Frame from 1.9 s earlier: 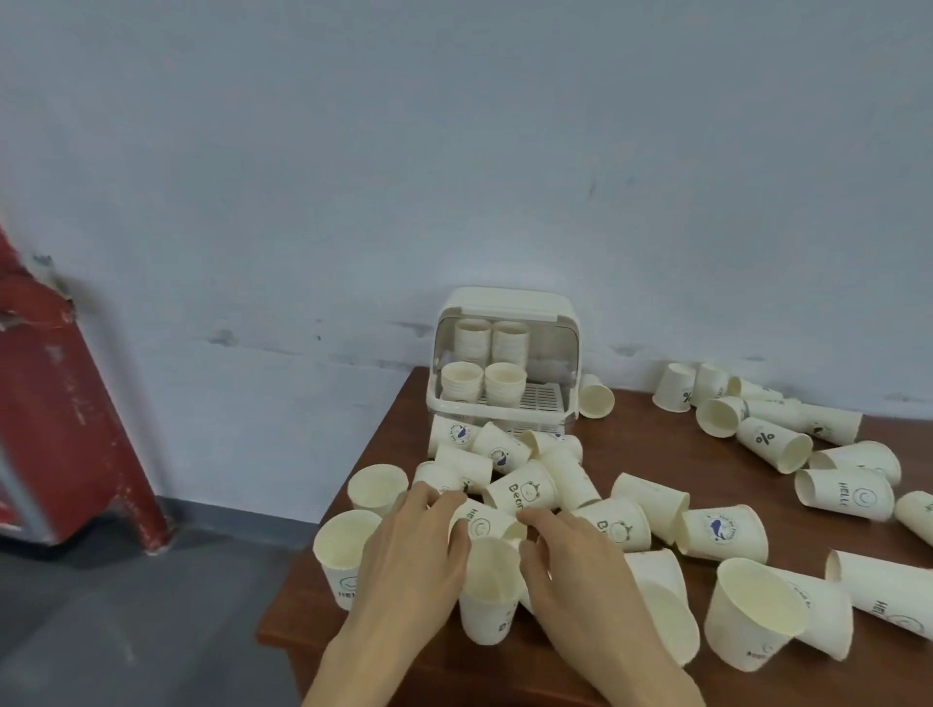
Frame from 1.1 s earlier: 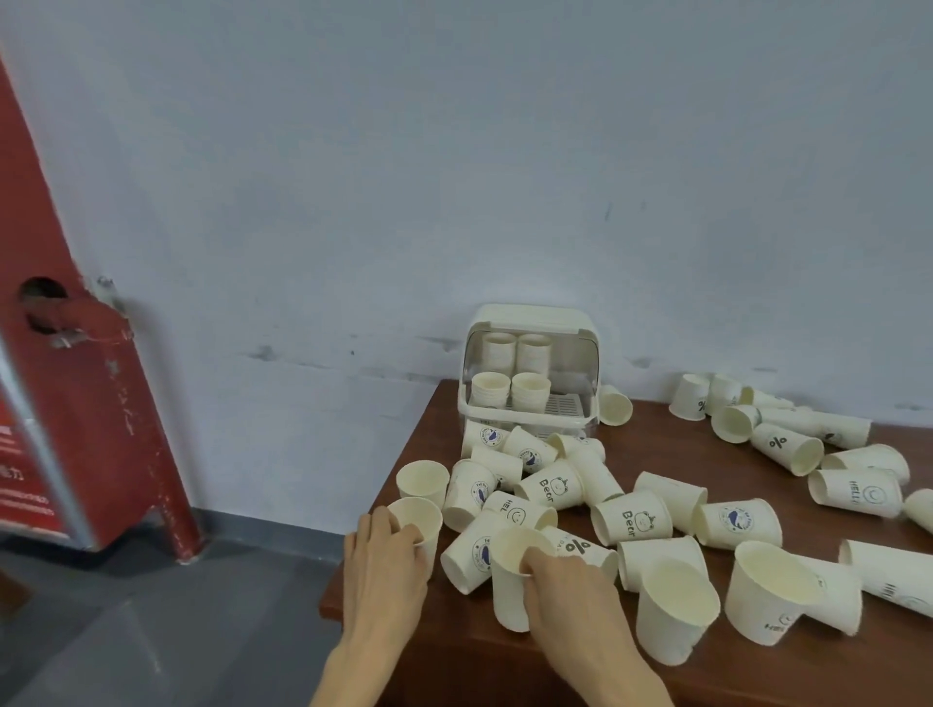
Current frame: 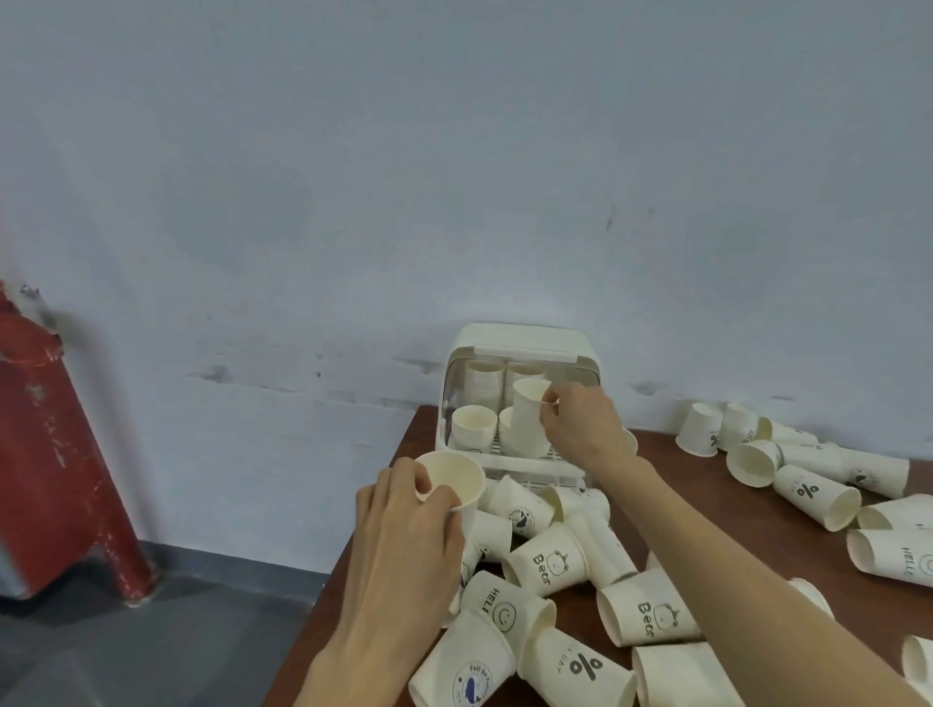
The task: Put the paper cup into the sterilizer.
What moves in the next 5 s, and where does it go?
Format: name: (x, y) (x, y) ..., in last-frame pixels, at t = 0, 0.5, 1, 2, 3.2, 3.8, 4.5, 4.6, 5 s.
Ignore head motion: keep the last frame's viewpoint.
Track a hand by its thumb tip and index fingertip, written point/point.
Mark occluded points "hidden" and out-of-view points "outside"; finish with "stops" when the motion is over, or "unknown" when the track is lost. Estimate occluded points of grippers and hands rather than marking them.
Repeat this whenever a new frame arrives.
white paper cup: (450, 491) (471, 418) (482, 372) (474, 419) stops
white paper cup: (531, 415) (517, 388) (515, 414) (514, 419) stops
white paper cup: (398, 574) (398, 574) (398, 574) (398, 574) (400, 562) (399, 573) (402, 531) (407, 517) (460, 427)
paper cup with blue whale logo: (464, 666) (464, 666) (464, 666) (464, 666) (464, 666) (433, 683) (441, 601) (447, 578) (511, 442)
left hand: (447, 527)/(450, 522) (461, 435)/(464, 442) (473, 382)/(474, 389) (462, 442)/(464, 415) (416, 581)/(400, 574) (386, 608)/(387, 607) (380, 576)/(385, 557) (383, 554)/(390, 537) (447, 439)/(448, 442)
right hand: (550, 404)/(546, 410) (539, 392)/(531, 393) (538, 419)/(532, 422) (529, 453)/(526, 411) (484, 608)/(488, 609) (463, 618)/(472, 632) (466, 556)/(469, 567) (472, 540)/(475, 550) (538, 437)/(530, 436)

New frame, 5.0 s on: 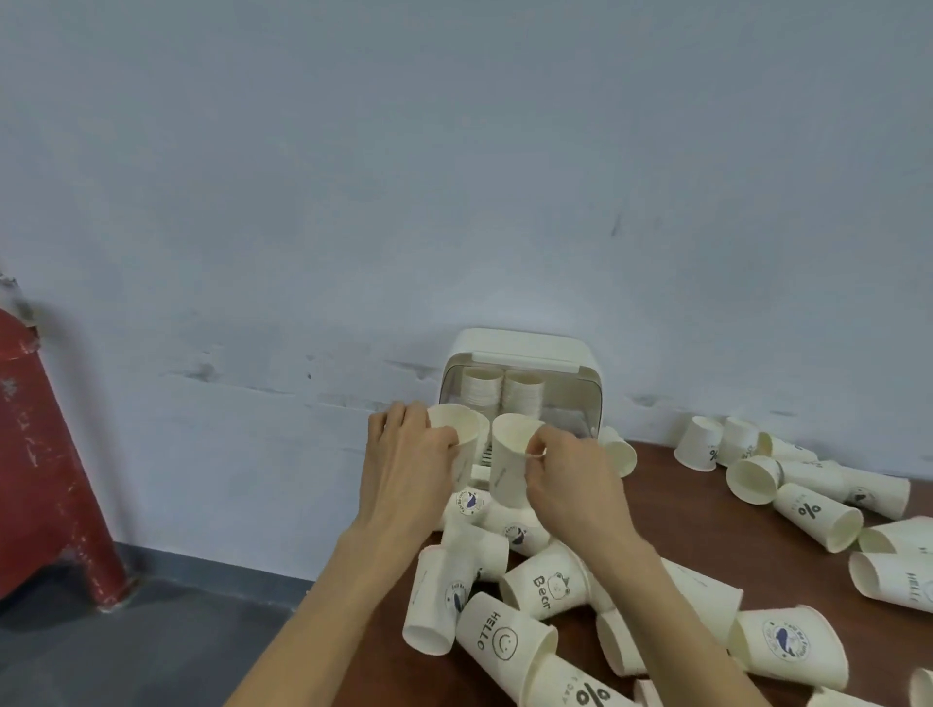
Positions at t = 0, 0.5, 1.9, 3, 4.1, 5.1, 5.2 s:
white paper cup: (459, 440) (468, 385) (470, 439) (470, 439) (470, 439) (470, 439) hidden
paper cup with blue whale logo: (513, 458) (523, 396) (519, 442) (519, 442) (519, 442) (519, 442) hidden
paper cup with percent sign: (579, 690) (579, 690) (579, 690) outside (601, 549) (476, 385) (477, 390)
white paper cup: outside outside outside outside (656, 502) (517, 427) (516, 433)
left hand: (445, 453)/(446, 456) (464, 382)/(465, 393) (587, 565)/(600, 533) outside (590, 499)/(598, 495) (467, 371)/(463, 377) (468, 377)/(465, 381)
right hand: (542, 454)/(533, 452) (546, 406)/(535, 403) (640, 532)/(630, 521) outside (698, 485)/(710, 505) (550, 431)/(538, 434) (547, 439)/(535, 441)

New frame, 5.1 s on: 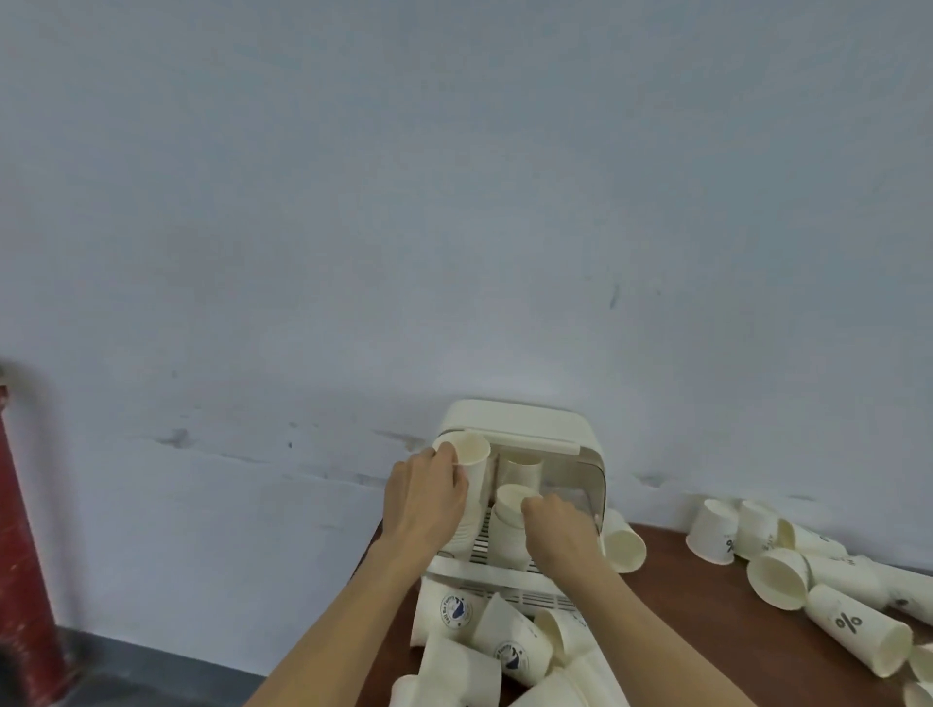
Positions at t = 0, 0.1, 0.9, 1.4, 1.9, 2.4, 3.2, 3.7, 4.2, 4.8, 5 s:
paper cup with percent sign: (466, 469) (468, 474) (452, 515) stops
paper cup with blue whale logo: (778, 577) (778, 577) (778, 577) (778, 577) (778, 577) (778, 577) (778, 566) (748, 550) (692, 516) (538, 462) (486, 459)
paper cup with percent sign: (857, 628) (857, 628) (857, 628) (857, 628) (857, 628) (861, 622) (841, 597) (808, 596) (742, 546) (585, 481) (538, 468)
left hand: (455, 457)/(451, 462) (457, 464)/(453, 467) (509, 533)/(509, 502) (697, 612)/(695, 567) (837, 651)/(833, 618) (812, 639)/(795, 616) (778, 593)/(772, 581) (744, 549)/(749, 553) (675, 490)/(686, 496) (516, 438)/(526, 441) (467, 443)/(479, 447)
right hand: (549, 525)/(535, 528) (545, 534)/(532, 535) (577, 562)/(565, 535) (753, 624)/(744, 600) outside/(932, 662) (849, 641)/(872, 631) (862, 622)/(846, 608) (840, 618)/(823, 594) (790, 555)/(769, 543) (622, 476)/(613, 480) (569, 475)/(560, 474)

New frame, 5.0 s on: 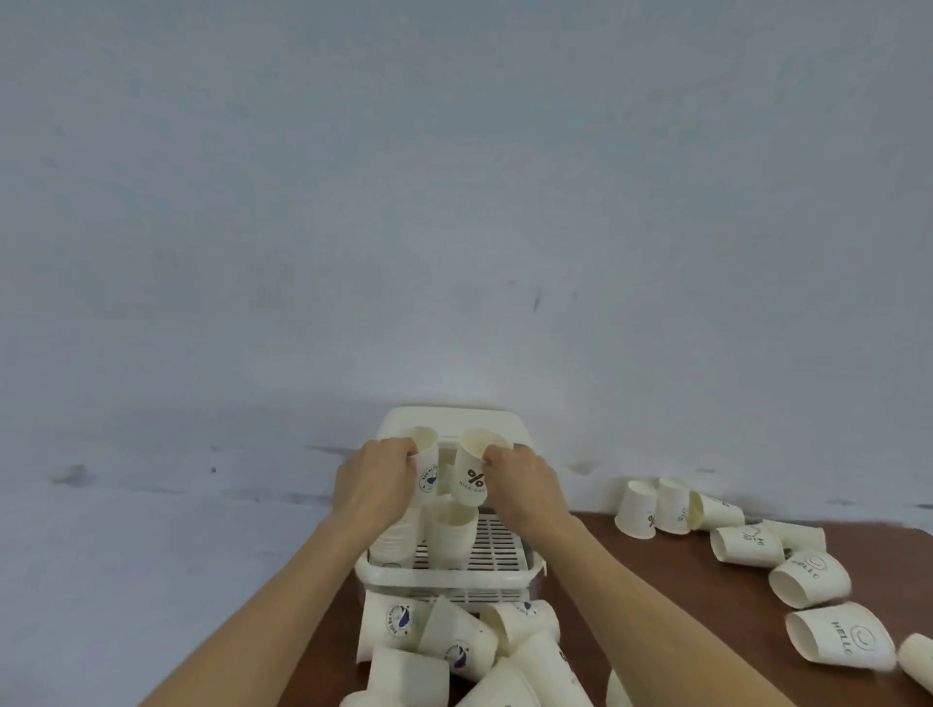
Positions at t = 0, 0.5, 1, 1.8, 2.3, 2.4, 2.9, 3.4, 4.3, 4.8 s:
paper cup with blue whale logo: (423, 465) (393, 495) (393, 513) (392, 521) (392, 521) (392, 521) (392, 521) (392, 521) (392, 521) hidden
paper cup with percent sign: (474, 468) (450, 507) (444, 518) (448, 525) stops
paper cup with cartoon drawing: outside outside outside outside outside outside outside outside (547, 649) (406, 520)
white paper cup with smiley print: outside outside outside outside outside outside outside outside (636, 656) (488, 486)
left hand: (403, 451)/(415, 454) (381, 485)/(388, 495) (375, 517)/(387, 519) (418, 561)/(423, 526) (624, 676)/(633, 620) outside/(675, 654) outside outside (563, 642)/(569, 644) (395, 528)/(399, 525)
right hand: (502, 472)/(495, 472) (481, 513)/(469, 510) (470, 533)/(459, 521) (520, 584)/(510, 548) (708, 701)/(694, 633) outside/(732, 667) outside outside (647, 662)/(631, 645) (504, 487)/(489, 479)

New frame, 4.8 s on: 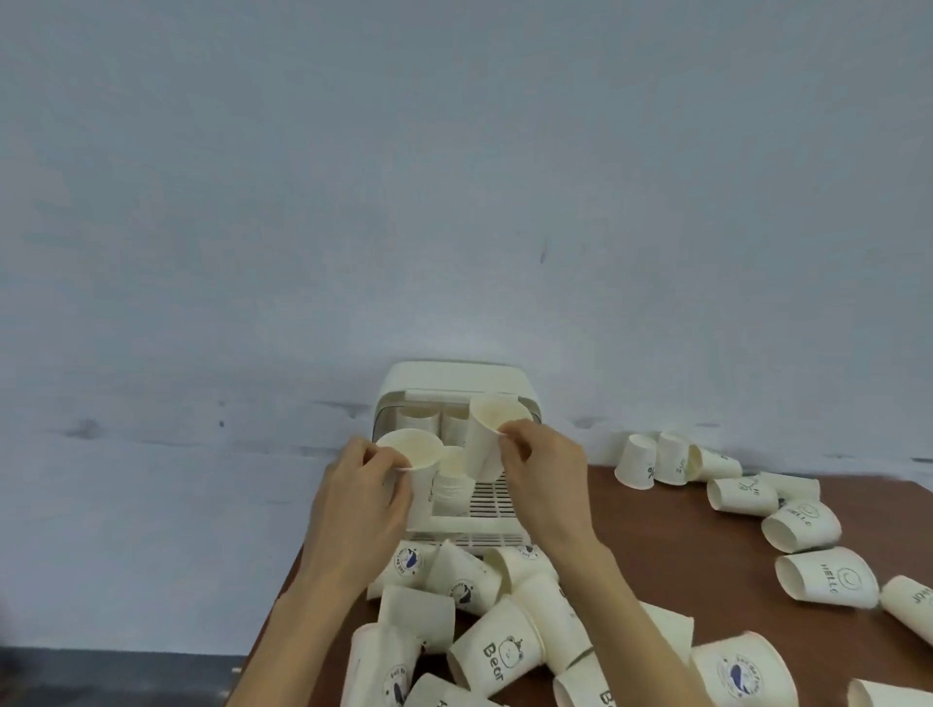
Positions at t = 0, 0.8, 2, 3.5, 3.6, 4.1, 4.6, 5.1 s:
paper cup with cartoon drawing: (413, 469) (400, 429) (398, 473) stops
white paper cup with smiley print: (493, 436) (450, 458) (451, 475) (451, 475) (451, 475) (451, 475) (451, 475) hidden
paper cup with blue whale logo: (380, 668) (380, 668) (380, 668) outside (378, 688) (391, 629) (401, 472) (403, 419)
paper cup with HELLO smiley: (449, 694) (449, 694) (449, 694) outside outside (450, 666) (469, 435) (451, 438)
left hand: (402, 475)/(406, 472) (391, 446)/(390, 441) (450, 543)/(453, 512) (370, 671)/(373, 659) (367, 671)/(370, 666) (387, 620)/(388, 616) (382, 462)/(382, 461) (387, 410)/(388, 412)
right hand: (509, 437)/(494, 429) (469, 463)/(461, 464) (515, 545)/(503, 518) outside outside/(454, 706) (449, 648)/(440, 648) (478, 438)/(473, 447) (467, 447)/(465, 453)

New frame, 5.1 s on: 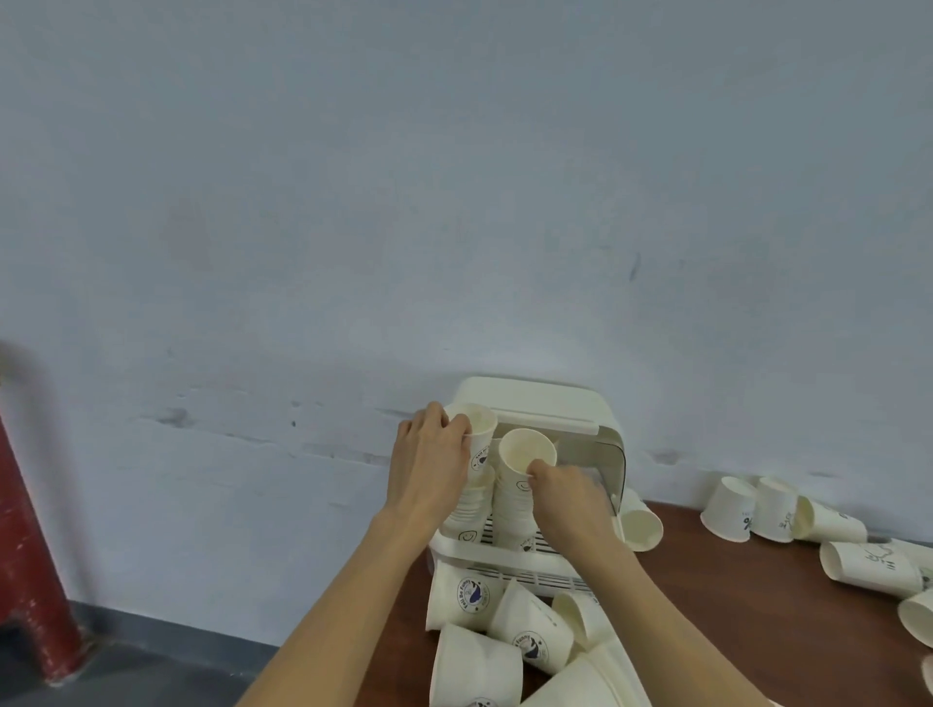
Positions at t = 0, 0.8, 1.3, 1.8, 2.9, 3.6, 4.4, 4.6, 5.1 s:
paper cup with blue whale logo: (474, 440) (480, 469) (471, 482) (460, 485) stops
paper cup with HELLO smiley: (523, 465) (522, 492) (522, 490) (523, 497) stops
paper cup with blue whale logo: outside outside outside outside outside outside outside outside (823, 619)
paper cup with HELLO smiley: outside outside outside outside outside outside (911, 652) (908, 631) (794, 534)
left hand: (461, 430)/(461, 433) (459, 453)/(467, 460) (455, 507)/(461, 481) (515, 531)/(523, 485) (813, 656)/(812, 593) outside outside outside (815, 578)/(819, 568)
right hand: (543, 478)/(539, 485) (541, 521)/(535, 499) (556, 532)/(547, 483) (616, 570)/(598, 529) (899, 676)/(891, 642) outside outside outside (870, 559)/(848, 552)

